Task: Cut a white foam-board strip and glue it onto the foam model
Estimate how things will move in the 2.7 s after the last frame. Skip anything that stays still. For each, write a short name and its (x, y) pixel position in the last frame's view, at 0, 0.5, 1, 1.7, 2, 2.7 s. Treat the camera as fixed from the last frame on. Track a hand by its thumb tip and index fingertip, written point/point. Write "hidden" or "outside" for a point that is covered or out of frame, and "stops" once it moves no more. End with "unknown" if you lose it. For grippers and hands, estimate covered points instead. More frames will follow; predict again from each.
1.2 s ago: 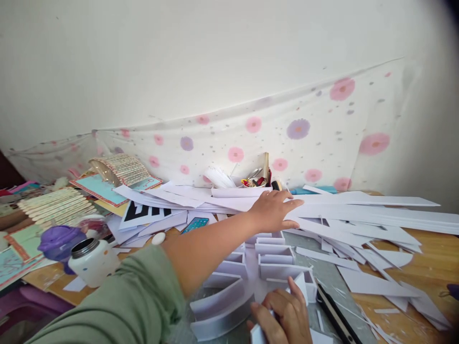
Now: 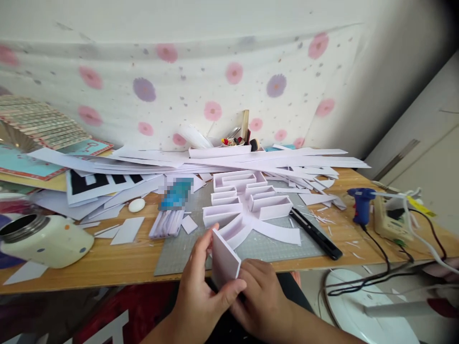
white foam-board strip: (225, 260) (210, 247) (182, 253) (186, 261) (186, 266) (182, 264)
black utility knife: (316, 233) (310, 226) (287, 238) (230, 269) (228, 275) (224, 271)
left hand: (235, 276)/(213, 231) (222, 257)/(214, 219) (193, 251)/(191, 224) (196, 279)/(202, 239) (192, 289)/(202, 245) (187, 291)/(200, 244)
right hand: (230, 289)/(228, 291) (309, 225)/(313, 218) unknown

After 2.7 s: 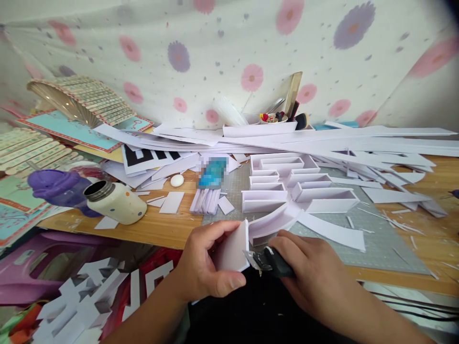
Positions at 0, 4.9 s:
white foam-board strip: (232, 249) (246, 236)
left hand: (246, 285)/(246, 229) (250, 251)/(260, 220)

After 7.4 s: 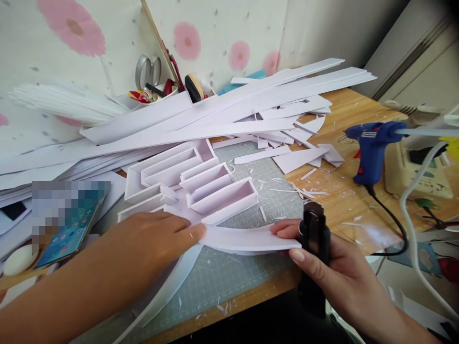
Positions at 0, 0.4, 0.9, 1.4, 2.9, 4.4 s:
white foam-board strip: (247, 239) (245, 238) (239, 235) (242, 234) (241, 231) hidden
black utility knife: (314, 258) (310, 250) (302, 244) (303, 249) (301, 241) hidden
left hand: (171, 243)/(204, 238) (169, 242)/(205, 242) (178, 238)/(203, 240) (177, 240)/(196, 239) (179, 232)/(198, 233) unknown
right hand: (290, 246)/(281, 239) (286, 235)/(278, 227) (281, 225)/(277, 223) (283, 229)/(279, 226) (283, 226)/(276, 228) unknown

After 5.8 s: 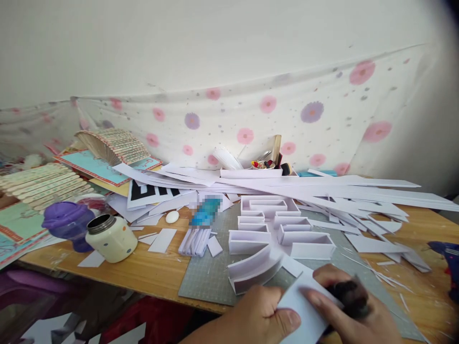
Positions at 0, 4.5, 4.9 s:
white foam-board strip: (305, 311) (329, 323) (326, 337)
black utility knife: (351, 297) (381, 316) (384, 304)
left hand: (308, 311)/(311, 333) (300, 289)/(306, 292) outside/(308, 330)
right hand: (306, 296)/(308, 295) (337, 301)/(336, 295) (343, 280)/(334, 270)

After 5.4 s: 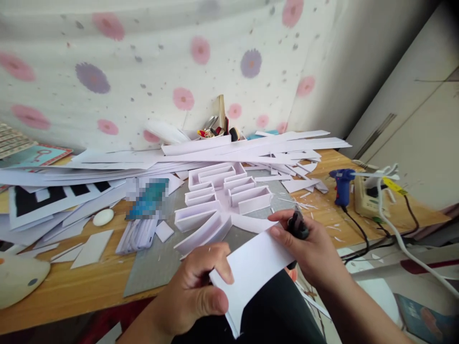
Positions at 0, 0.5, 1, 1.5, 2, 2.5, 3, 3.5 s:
white foam-board strip: (252, 268) (265, 231) (268, 236) (255, 216) (261, 209) (268, 206) (258, 220) (267, 217)
black utility knife: (297, 230) (300, 209) (307, 210) (317, 208) (318, 196) (317, 203) (315, 200) (313, 197)
small white foam-board offcut: hidden (222, 265) (173, 237) (135, 214) stops
left hand: (231, 300)/(225, 294) (223, 242)/(226, 256) (181, 222)/(185, 203) (241, 210)/(236, 212) (252, 208)/(242, 213) (260, 202)/(250, 209) (246, 224)/(246, 228) (247, 221)/(257, 215)
right hand: (268, 226)/(268, 222) (276, 202)/(273, 195) (282, 205)/(282, 200) (300, 193)/(296, 189) (310, 182)/(303, 180) (309, 189)/(302, 184) (307, 188)/(302, 185) (305, 188)/(301, 187)

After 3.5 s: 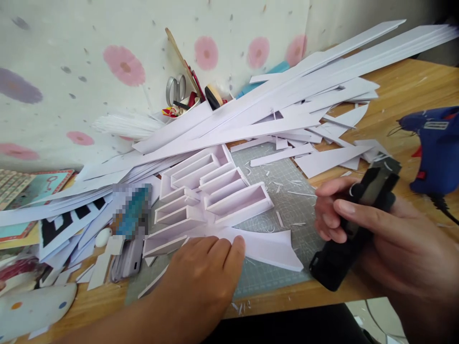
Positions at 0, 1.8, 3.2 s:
white foam-board strip: (262, 248) (267, 237) (257, 251)
black utility knife: (355, 225) (339, 223) (356, 327)
left hand: (225, 263)/(244, 246) (235, 245)/(249, 239) (245, 274)/(257, 291)
right hand: (334, 201)/(325, 193) (331, 202)/(319, 196) (295, 300)/(305, 278)

